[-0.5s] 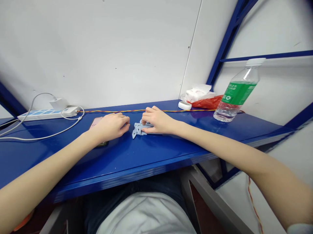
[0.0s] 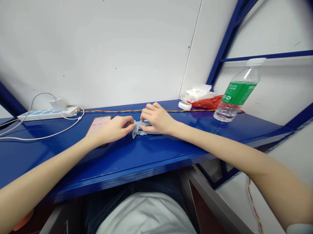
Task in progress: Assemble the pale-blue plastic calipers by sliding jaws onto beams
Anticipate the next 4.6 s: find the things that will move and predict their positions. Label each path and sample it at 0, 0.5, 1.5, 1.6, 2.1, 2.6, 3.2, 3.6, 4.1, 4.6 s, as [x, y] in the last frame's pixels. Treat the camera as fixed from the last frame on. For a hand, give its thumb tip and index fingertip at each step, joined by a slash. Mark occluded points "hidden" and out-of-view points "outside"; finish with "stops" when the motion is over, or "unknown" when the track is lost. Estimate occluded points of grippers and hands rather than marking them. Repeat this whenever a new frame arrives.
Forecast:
pale-blue caliper beam: [141, 124] [140, 122] [130, 113] [131, 114] [125, 110] [126, 121] stops
pale-blue caliper sliding jaw: [144, 124] [143, 122] [144, 114] [144, 115] [146, 113] [152, 117] hidden hidden hidden hidden
pale-blue caliper beam: hidden hidden [150, 123] [150, 123] [150, 123] [147, 122] [147, 119] [139, 117] [123, 119] [132, 121]
left hand: [135, 125]/[131, 130] [136, 121]/[131, 127] [120, 112]/[117, 117] [121, 113]/[117, 117] [112, 108]/[112, 116] [122, 119]/[120, 121] [128, 121]/[125, 125] [134, 117]/[128, 124] [115, 114]/[111, 121] [128, 120]/[123, 125]
right hand: [140, 126]/[143, 122] [138, 125]/[142, 121] [146, 116]/[148, 115] [146, 116]/[148, 116] [149, 114]/[149, 114] [148, 121]/[151, 123] [150, 121]/[151, 120] [141, 121]/[143, 119] [151, 119]/[152, 117] [143, 125]/[145, 124]

